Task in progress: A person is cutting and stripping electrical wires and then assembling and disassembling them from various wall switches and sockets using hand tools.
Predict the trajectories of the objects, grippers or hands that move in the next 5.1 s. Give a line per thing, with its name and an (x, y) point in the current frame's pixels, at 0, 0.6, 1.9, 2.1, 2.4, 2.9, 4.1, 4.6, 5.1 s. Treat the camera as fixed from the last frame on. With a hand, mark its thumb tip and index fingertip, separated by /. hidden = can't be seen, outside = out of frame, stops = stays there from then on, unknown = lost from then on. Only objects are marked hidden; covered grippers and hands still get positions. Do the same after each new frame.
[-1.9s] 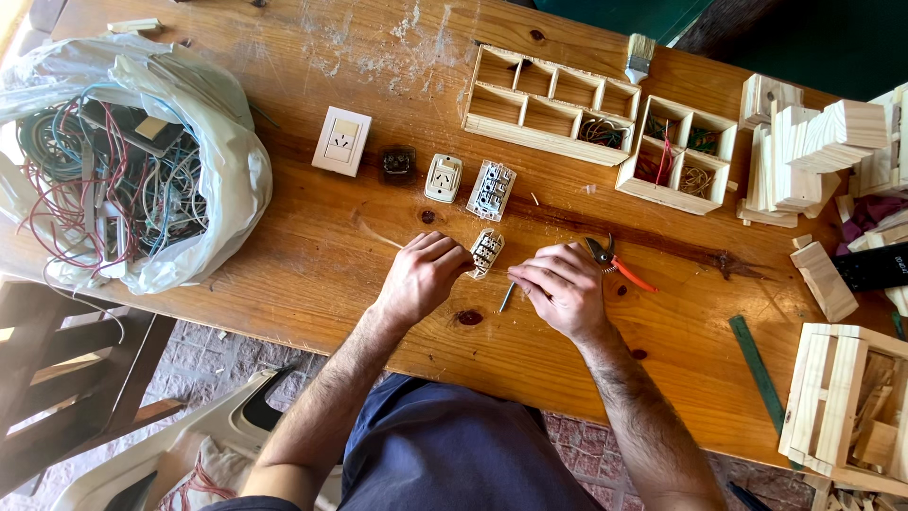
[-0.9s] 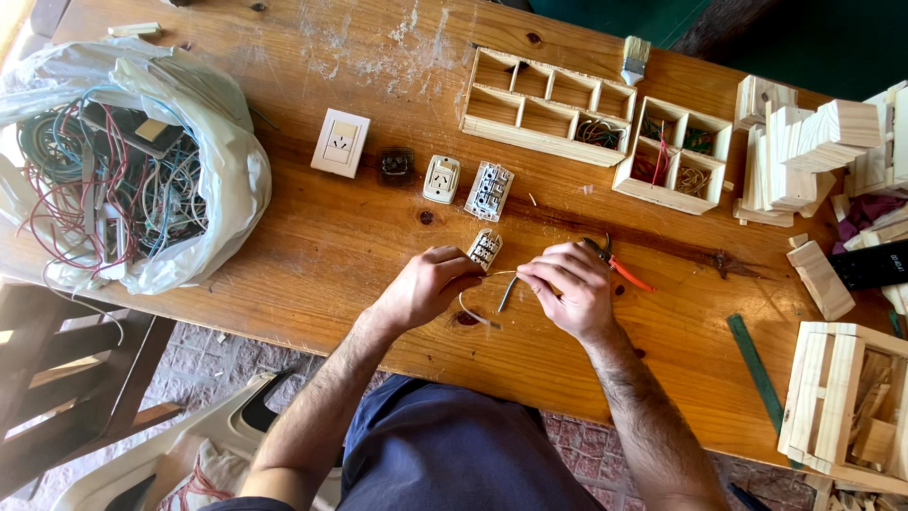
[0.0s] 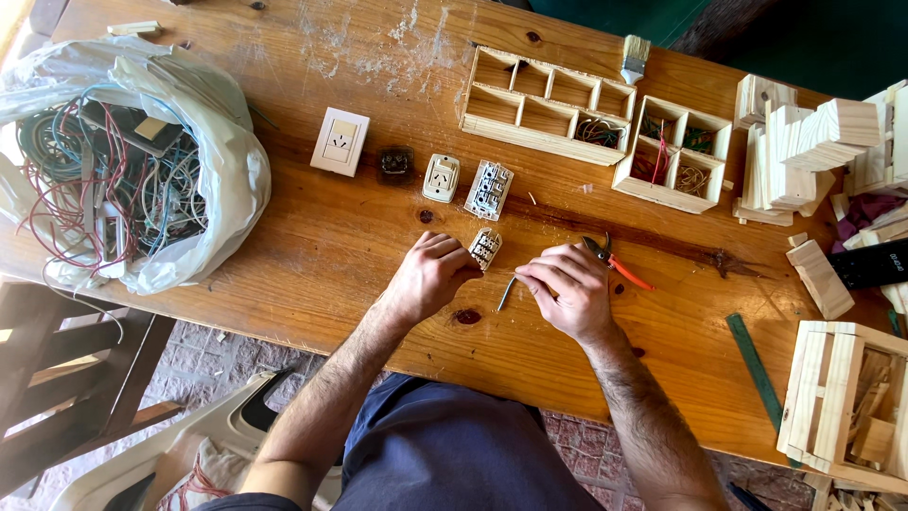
short white wire: (485, 273) (404, 252) (476, 276) (475, 276) (385, 281) (482, 277) stops
left hand: (485, 274)/(473, 269) (479, 270)/(463, 265) (479, 280)/(476, 277) (476, 281)/(471, 277) (471, 275)/(466, 272) (478, 280)/(475, 277) (480, 281)/(470, 277) (472, 283)/(457, 276) (473, 282)/(472, 278)
right hand: (520, 269)/(521, 271) (518, 268)/(520, 270) (486, 272)/(486, 274) (485, 272)/(484, 273) (485, 271)/(485, 273) (490, 276)/(492, 276) (489, 280)/(494, 280) (486, 282)/(491, 281) (494, 275)/(496, 276)

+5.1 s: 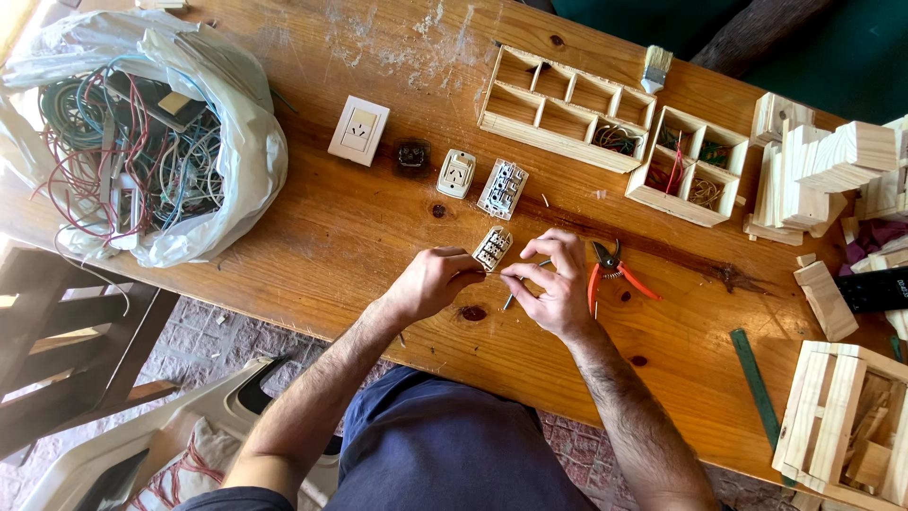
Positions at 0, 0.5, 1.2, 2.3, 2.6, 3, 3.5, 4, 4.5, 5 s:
short white wire: (490, 275) (443, 236) (496, 270) (495, 271) (481, 259) (501, 261) (538, 303) (555, 324) (558, 301) (575, 295)
left hand: (484, 277)/(483, 273) (488, 278)/(480, 273) (489, 268)/(484, 267) (483, 276)/(465, 266) (480, 270)/(461, 261) (510, 270)/(497, 264) (492, 266)/(484, 230) (485, 260)/(507, 246) (486, 273)/(498, 239) (493, 276)/(507, 247)
right hand: (506, 272)/(508, 272) (507, 274)/(513, 275) (512, 268)/(515, 267) (519, 269)/(525, 270) (538, 265)/(541, 253) (477, 286)/(478, 268) (534, 285)/(529, 280) (556, 304)/(551, 299) (551, 297)/(554, 295) (572, 294)/(574, 289)

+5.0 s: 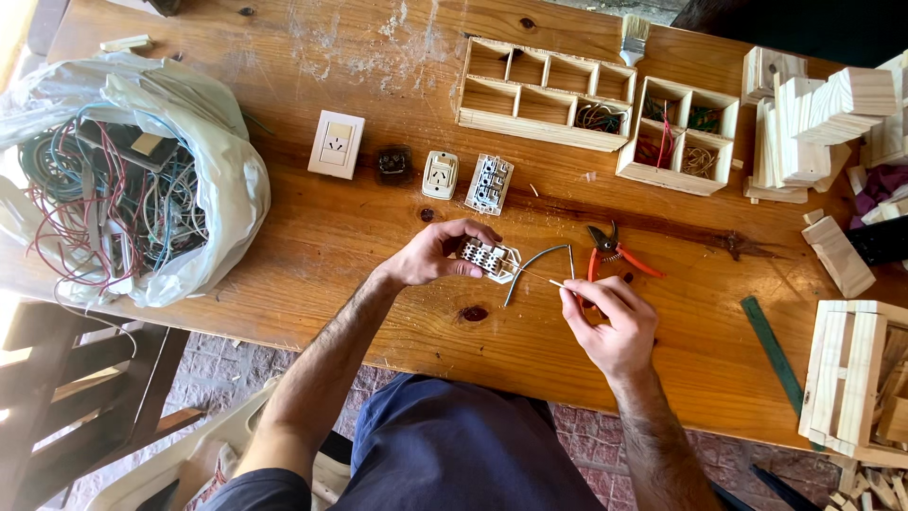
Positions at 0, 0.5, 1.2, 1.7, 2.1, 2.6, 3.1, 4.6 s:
short white wire: (565, 287) (559, 285) (558, 284) (566, 293) (569, 295) (564, 301) (561, 303) (554, 306)
white socket module with exposed terminals: (487, 258) (482, 259) (483, 262) (485, 265) (487, 266) (488, 268) (488, 272) (496, 277)
left hand: (483, 276)/(494, 244) (476, 278)/(487, 245) (478, 281)/(488, 248) (482, 287)/(491, 252) (484, 288)/(493, 253) (487, 291)/(495, 254) (488, 296)/(498, 260) (493, 291)/(506, 260)
right hand: (562, 286)/(563, 281) (558, 285)/(559, 279) (556, 282)/(558, 278) (549, 284)/(550, 281) (551, 289)/(553, 282) (543, 291)/(546, 287) (537, 290)/(541, 286) (524, 289)/(530, 285)

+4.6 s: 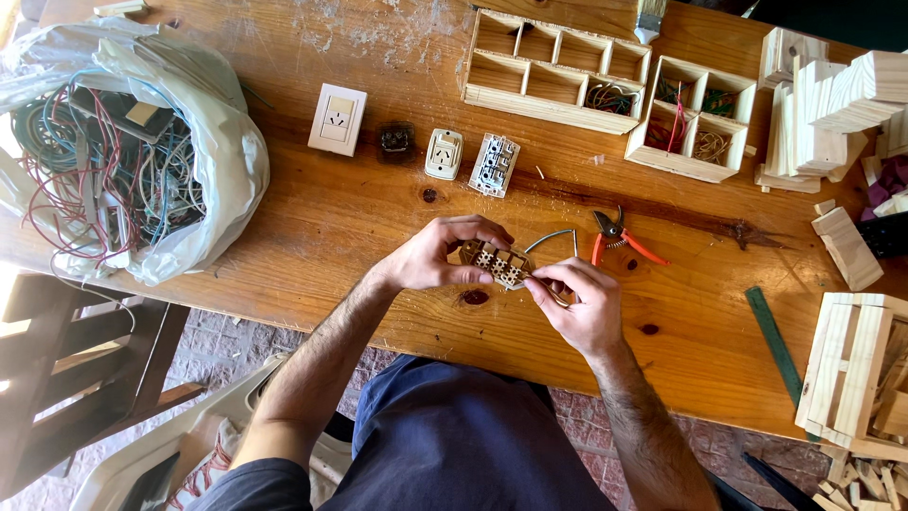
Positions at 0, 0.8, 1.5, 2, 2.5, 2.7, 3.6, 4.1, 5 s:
short white wire: (556, 295) (526, 280) (484, 308) (468, 308) (465, 316) (467, 316) (481, 302) stops
white socket module with exposed terminals: (498, 264) (499, 264) (492, 266) (493, 262) (492, 262) (494, 262) (501, 252) stops
left hand: (494, 279)/(509, 247) (490, 244)/(493, 239) (494, 235)/(483, 229) (491, 307)/(485, 244) (490, 297)/(493, 249) (494, 290)/(498, 255) (498, 283)/(499, 253) (494, 273)/(492, 241) (502, 277)/(503, 248)
right hand: (526, 277)/(533, 273) (503, 294)/(527, 248) (502, 267)/(509, 231) (503, 264)/(506, 232) (513, 252)/(510, 242) (512, 249)/(510, 242) (514, 262)/(513, 245) (508, 256)/(513, 243) (527, 240)/(526, 213)

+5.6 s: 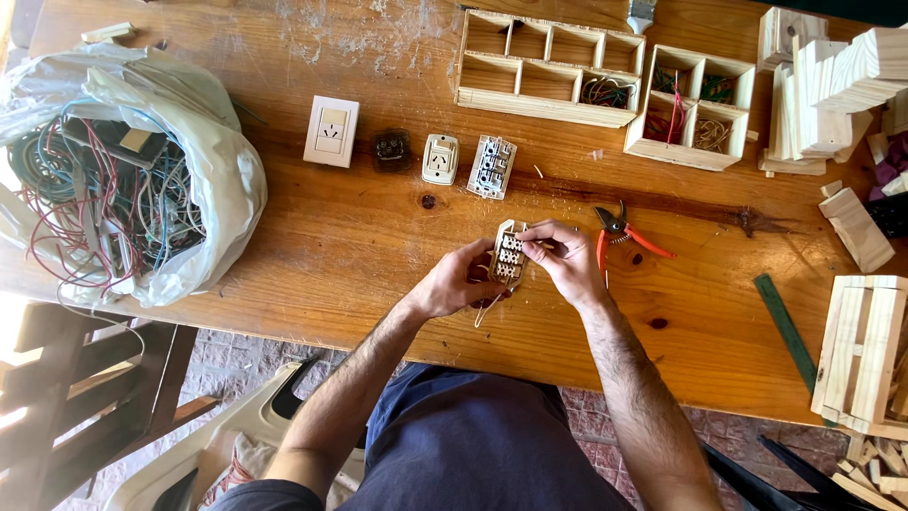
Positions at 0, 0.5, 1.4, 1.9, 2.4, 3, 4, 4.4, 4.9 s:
short white wire: (482, 309) (486, 308) (464, 305) (472, 321) (476, 323) (489, 321) stops
white socket module with exposed terminals: (509, 255) (501, 252) (496, 244) (481, 248) stops
small red-handled screwdriver: (580, 268) (580, 268) (580, 268) (580, 268) (580, 268) (582, 274) (541, 270) (542, 270) (534, 271)
left hand: (504, 291)/(510, 247) (501, 281)/(500, 242) (500, 263)/(491, 233) (483, 260)/(473, 236) (488, 275)/(475, 227) (478, 250)/(484, 229) stops
right hand: (524, 244)/(522, 238) (514, 239)/(514, 234) (513, 241)/(512, 222) (587, 238)/(583, 229) (598, 264)/(607, 255) (577, 286)/(590, 279) (546, 272)/(541, 264) (540, 270)/(542, 262) (538, 271)/(534, 270)

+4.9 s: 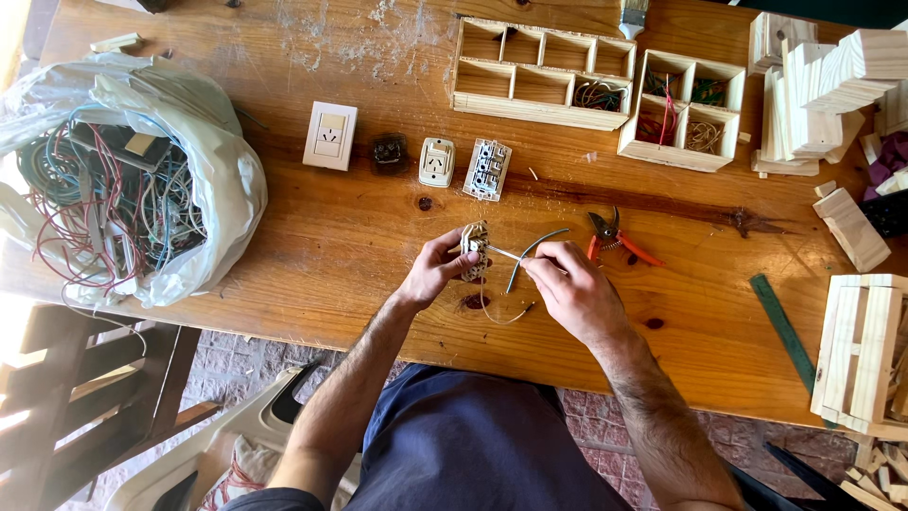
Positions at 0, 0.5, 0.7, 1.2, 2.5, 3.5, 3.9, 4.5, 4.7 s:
right hand: (532, 267)/(527, 266) (538, 266)/(527, 274) (523, 267)/(524, 263) (521, 273)/(532, 263) (516, 276)/(533, 268) (517, 264)/(528, 275) (515, 274)/(529, 268) (511, 273)/(529, 266) (520, 267)/(536, 267)

